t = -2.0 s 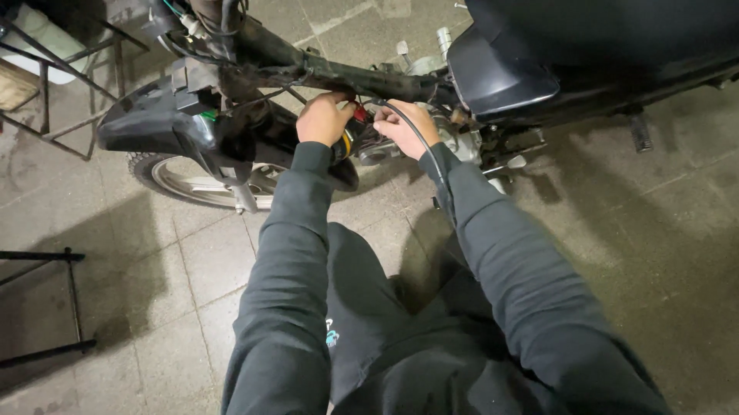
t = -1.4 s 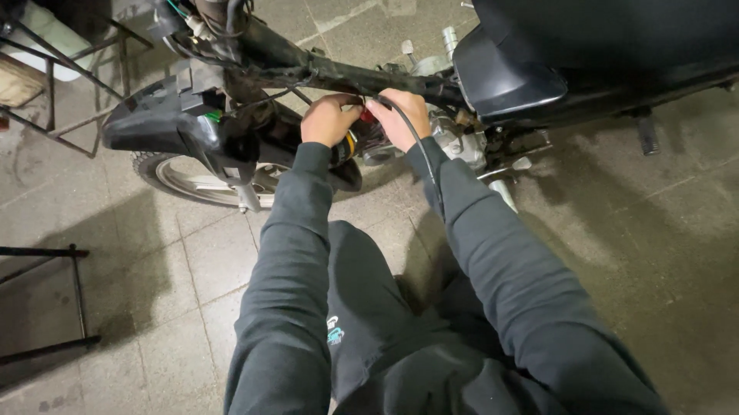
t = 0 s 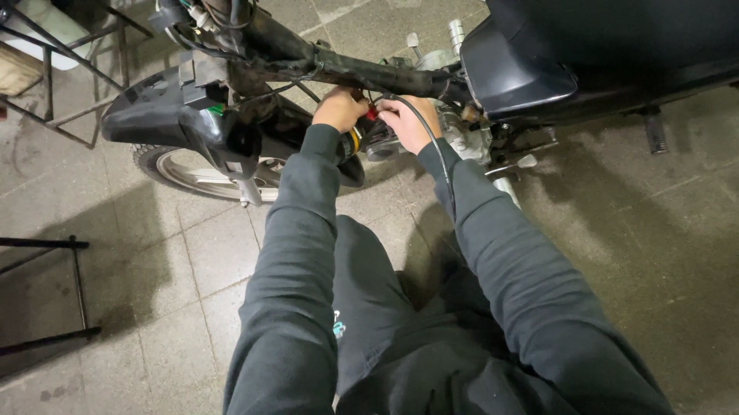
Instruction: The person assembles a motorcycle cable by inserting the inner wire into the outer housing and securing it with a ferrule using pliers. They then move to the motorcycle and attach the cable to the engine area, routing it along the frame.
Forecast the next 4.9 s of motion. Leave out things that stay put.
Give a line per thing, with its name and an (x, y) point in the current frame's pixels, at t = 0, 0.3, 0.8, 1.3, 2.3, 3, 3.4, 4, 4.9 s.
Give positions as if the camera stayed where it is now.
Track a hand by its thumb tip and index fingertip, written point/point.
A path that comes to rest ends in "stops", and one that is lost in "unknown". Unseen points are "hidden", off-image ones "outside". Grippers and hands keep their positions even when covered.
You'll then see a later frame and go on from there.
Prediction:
black motorcycle control cable: (435, 144) (431, 138) (430, 146) (423, 142) (416, 133) (411, 128) (413, 132) (412, 143) (409, 145)
left hand: (366, 102)/(359, 94) (368, 98)/(360, 92) (362, 101)/(357, 97) (362, 101)/(354, 94) (354, 99)/(345, 91) (350, 97)/(344, 93) (353, 97)/(348, 92) (355, 101)/(346, 92) (328, 91)/(328, 84)
right hand: (380, 114)/(382, 107) (377, 110)/(381, 108) (370, 114)/(376, 102) (369, 113)/(374, 104) (361, 109)/(368, 105) (360, 109)/(363, 101) (362, 105)/(369, 105) (363, 112)/(372, 111) (357, 117)/(362, 110)

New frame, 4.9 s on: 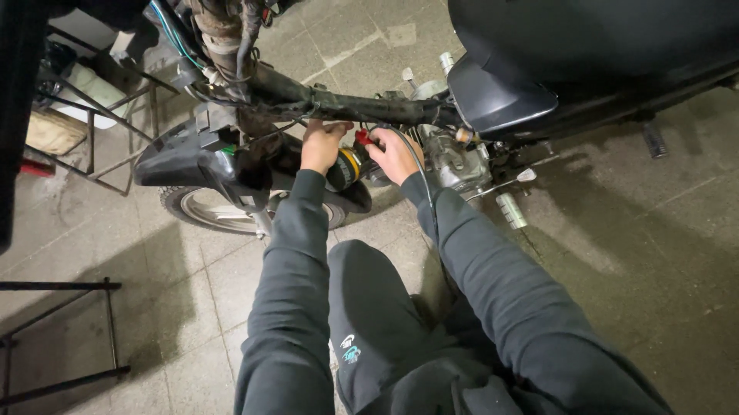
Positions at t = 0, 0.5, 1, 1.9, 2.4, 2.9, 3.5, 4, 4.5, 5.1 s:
black motorcycle control cable: (419, 168) (416, 165) (418, 171) (416, 175) (411, 172) (410, 172) (408, 170) (412, 168) (412, 173) (404, 168)
left hand: (340, 125)/(339, 119) (352, 126)/(348, 123) (358, 127)/(350, 127) (362, 129)/(352, 124) (362, 127)/(355, 123) (362, 126)/(353, 123) (360, 123)/(354, 120) (363, 121)/(354, 121) (360, 123)/(351, 121) (348, 128)/(344, 123)

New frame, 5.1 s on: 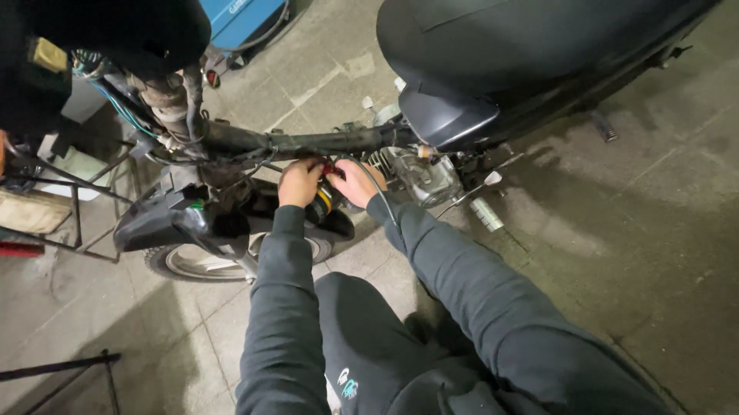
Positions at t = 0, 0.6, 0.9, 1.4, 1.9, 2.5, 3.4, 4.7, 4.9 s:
black motorcycle control cable: (380, 191) (379, 189) (377, 189) (374, 186) (375, 180) (384, 179) (414, 177) (413, 170) (411, 168)
left hand: (324, 165)/(320, 161) (321, 161)/(316, 160) (319, 166)/(309, 165) (310, 172)/(306, 171) (313, 169)/(310, 166) (324, 161)/(318, 159) (350, 150)/(350, 149) (348, 144)/(342, 148) (347, 143)/(342, 144)
right hand: (329, 174)/(336, 169) (326, 173)/(332, 168) (323, 177)/(330, 172) (320, 180)/(326, 175) (323, 177)/(329, 170) (332, 170)/(338, 164) (354, 160)/(363, 156) (359, 154)/(368, 151) (357, 153)/(367, 149)

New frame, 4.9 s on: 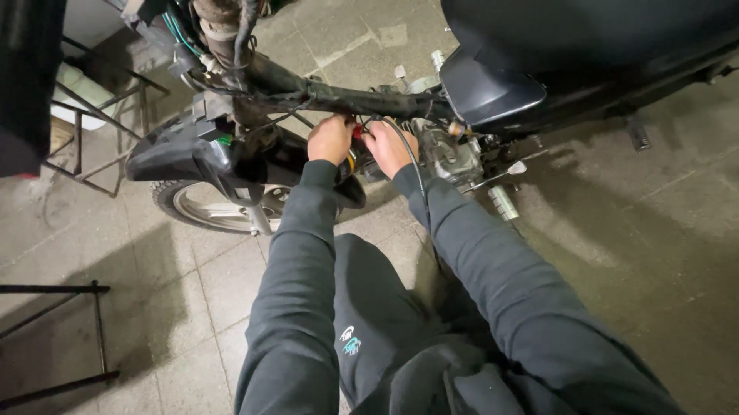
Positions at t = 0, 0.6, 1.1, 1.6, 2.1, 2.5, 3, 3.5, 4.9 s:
black motorcycle control cable: (415, 163) (422, 149) (430, 147) (425, 168) (437, 164) (442, 169) (479, 158) (471, 165) (440, 161)
left hand: (353, 122)/(347, 123) (355, 120)/(346, 120) (356, 122)/(349, 119) (376, 132)/(373, 122) (384, 130)/(377, 128) (379, 129)/(368, 128) (380, 146)/(369, 136) (379, 133)/(370, 133) (372, 139)/(366, 130)
right hand: (364, 135)/(374, 134) (373, 110)/(378, 101) (373, 109)/(377, 104) (377, 126)/(386, 120) (383, 123)/(396, 121) (383, 121)/(393, 119) (393, 112)/(401, 111) (397, 122)/(399, 124) (393, 130)/(398, 123)

